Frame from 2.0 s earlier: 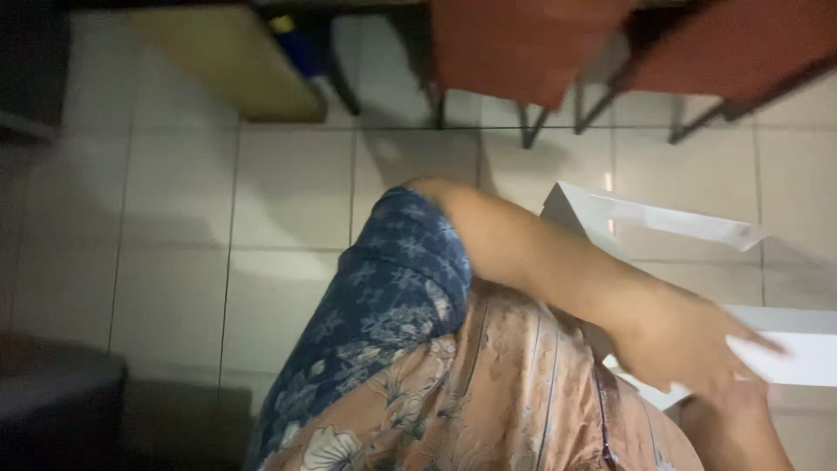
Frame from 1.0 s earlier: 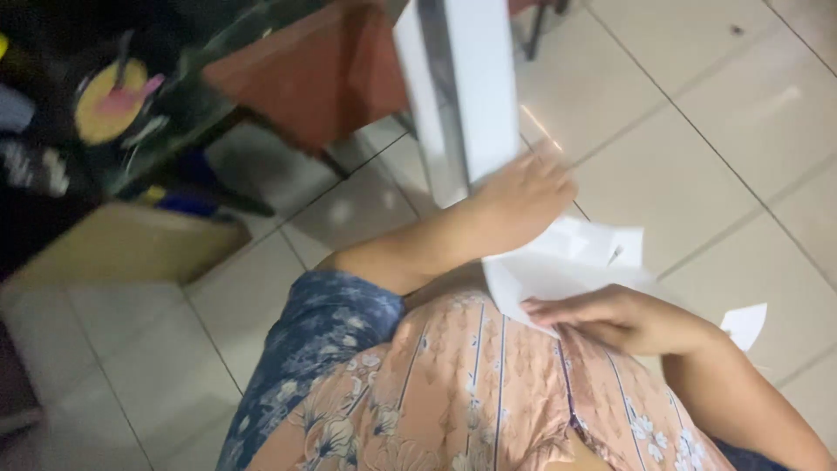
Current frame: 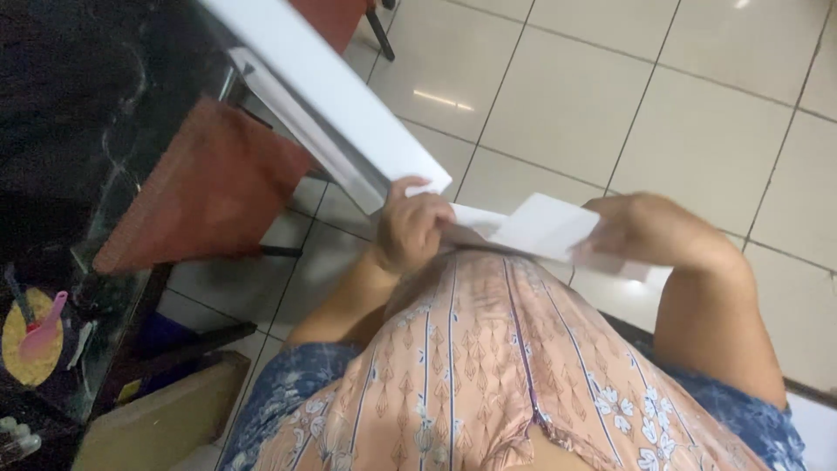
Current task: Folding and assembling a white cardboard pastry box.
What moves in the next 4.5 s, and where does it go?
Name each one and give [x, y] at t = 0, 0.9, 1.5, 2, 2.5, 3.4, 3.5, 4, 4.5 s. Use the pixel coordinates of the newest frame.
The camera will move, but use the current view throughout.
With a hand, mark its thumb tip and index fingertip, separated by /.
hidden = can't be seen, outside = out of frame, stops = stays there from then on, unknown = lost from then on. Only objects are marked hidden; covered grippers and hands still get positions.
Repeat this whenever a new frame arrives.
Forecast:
white cardboard pastry box with window lid: [438, 203] [470, 195] [475, 198] [522, 204] [543, 204] [547, 181] [534, 187] [488, 209] [460, 222]
left hand: [442, 213]/[447, 220] [476, 195]/[467, 161] [471, 218]/[459, 185] [481, 224]/[478, 209] [494, 231]/[506, 212] [478, 252]/[479, 218] [488, 252]/[472, 218] [457, 234]/[471, 213] [478, 246]/[484, 221]
right hand: [589, 250]/[576, 215] [518, 230]/[514, 219] [507, 233]/[503, 221] [507, 238]/[508, 219] [526, 237]/[532, 225] [534, 235]/[546, 228] [523, 236]/[536, 228] [657, 231]/[698, 193] [572, 224]/[564, 176]

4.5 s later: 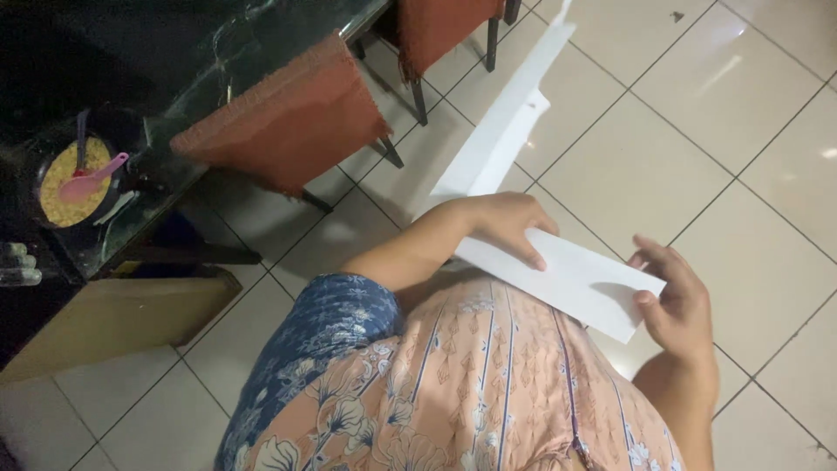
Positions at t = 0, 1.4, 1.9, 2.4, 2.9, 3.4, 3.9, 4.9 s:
white cardboard pastry box with window lid: [523, 242] [544, 258] [541, 257] [531, 253] [548, 254] [539, 241] [612, 212] [557, 225]
left hand: [535, 271]/[547, 251] [574, 286]/[570, 284] [587, 298]/[575, 290] [591, 299]/[588, 290] [597, 297]/[600, 292] [598, 285]/[609, 285] [563, 193]/[560, 194] [462, 166]/[456, 138]
right hand: [631, 290]/[642, 242] [625, 312]/[664, 319] [620, 317]/[658, 324] [619, 313]/[657, 306] [624, 310]/[641, 297] [606, 307]/[621, 294] [757, 301]/[770, 280] [591, 243]/[591, 236]

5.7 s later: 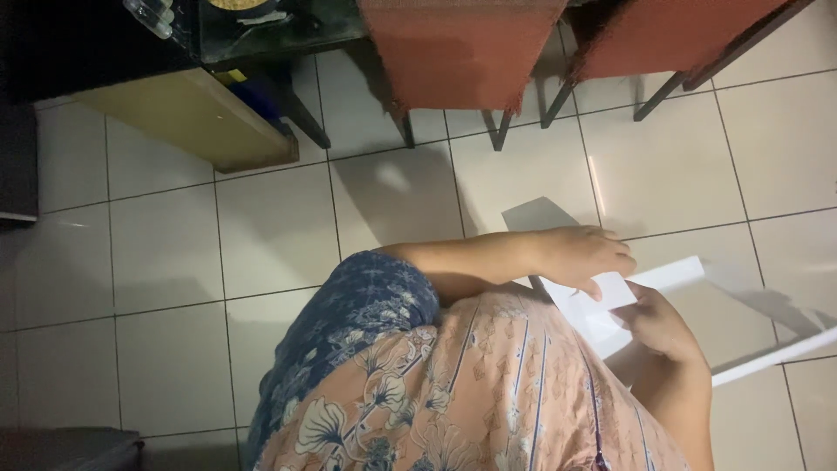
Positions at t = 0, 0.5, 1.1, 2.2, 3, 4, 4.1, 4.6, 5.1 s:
white cardboard pastry box with window lid: [621, 298] [618, 285] [619, 300] [604, 286] [588, 244] [592, 265] [594, 268] [598, 288] [605, 308]
left hand: [594, 300]/[625, 279] [612, 271]/[624, 243] [603, 243]/[606, 211] [566, 260]/[583, 231] [575, 244]/[573, 247] [566, 261]/[570, 251] [560, 258]/[558, 244] [565, 274]/[576, 279] [611, 309]/[609, 305]
right hand: [610, 312]/[600, 298] [610, 311]/[618, 307] [588, 280]/[588, 273] [574, 275]/[567, 275] [595, 265]/[594, 261] [660, 271]/[667, 252] [658, 283]/[658, 265] [638, 304]/[632, 294] [630, 369]/[643, 363]

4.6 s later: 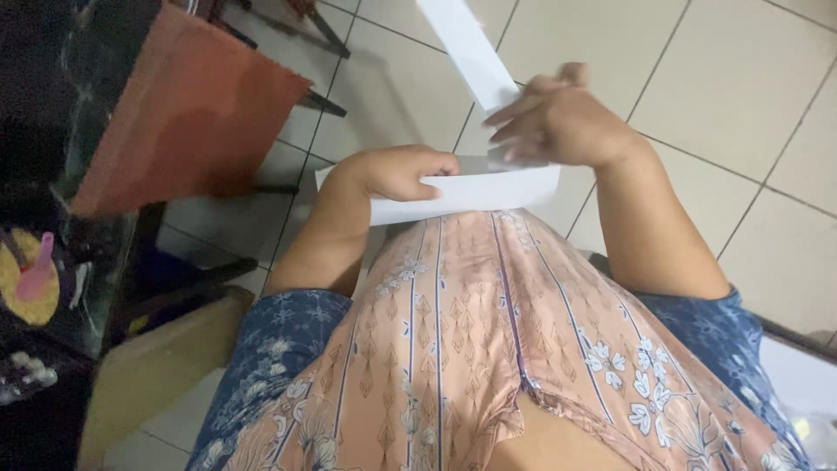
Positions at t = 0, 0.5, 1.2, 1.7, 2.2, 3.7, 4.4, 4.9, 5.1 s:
white cardboard pastry box with window lid: [471, 177] [497, 176] [508, 160] [495, 169] [496, 161] [531, 110] [530, 136] [511, 151] [456, 157]
left hand: [440, 198]/[453, 187] [492, 184]/[491, 177] [489, 146]/[485, 140] [520, 168]/[521, 161] [527, 167]/[527, 166] [528, 166]/[489, 149] [535, 147]/[556, 138] [459, 161]/[457, 165] [475, 191]/[475, 186]
right hand: [503, 156]/[496, 148] [567, 187]/[573, 167] [623, 151]/[650, 146] [549, 180]/[558, 170] [546, 195]/[529, 178] [642, 187]/[715, 135] [550, 179]/[571, 168] [765, 253]/[833, 196] [650, 221]/[652, 228]

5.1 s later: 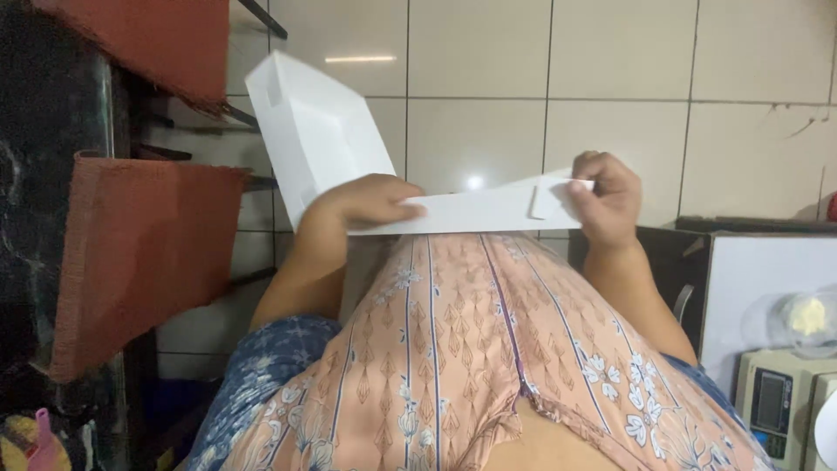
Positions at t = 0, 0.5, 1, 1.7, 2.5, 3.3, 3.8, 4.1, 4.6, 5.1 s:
white cardboard pastry box with window lid: [392, 190] [384, 192] [384, 181] [393, 165] [410, 141] [504, 150] [519, 153] [532, 193] [490, 176] [506, 161]
left hand: [423, 213]/[424, 207] [511, 195]/[501, 195] [518, 187]/[508, 190] [520, 189]/[514, 190] [528, 154]/[518, 155] [414, 109]/[422, 132] [387, 95]/[404, 105] [398, 96]/[413, 89] [523, 230]/[495, 218] [484, 160]/[480, 135]
right hand: [580, 182]/[586, 187] [546, 192]/[550, 166] [545, 187]/[563, 176] [534, 210]/[533, 194] [550, 164]/[547, 143] [674, 167]/[718, 120] [600, 193]/[594, 192] [547, 186]/[539, 189] [511, 179]/[502, 187] [526, 178]/[517, 172]

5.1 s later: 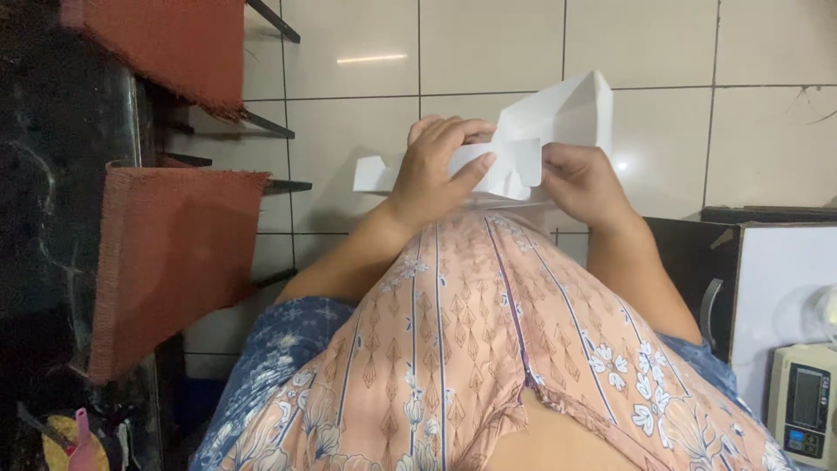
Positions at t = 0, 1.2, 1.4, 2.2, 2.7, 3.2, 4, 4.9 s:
white cardboard pastry box with window lid: [517, 157] [573, 185] [568, 185] [480, 147] [561, 70] [528, 98] outside [498, 87]
left hand: [494, 157]/[489, 132] [481, 198]/[468, 186] [476, 208]/[464, 197] [487, 158]/[479, 104] [447, 151]/[406, 60] [469, 59]/[478, 47] outside outside
right hand: [537, 174]/[528, 168] [492, 198]/[504, 206] [488, 203]/[488, 208] [499, 185]/[512, 138] [709, 82]/[728, 16] [628, 29]/outside outside outside

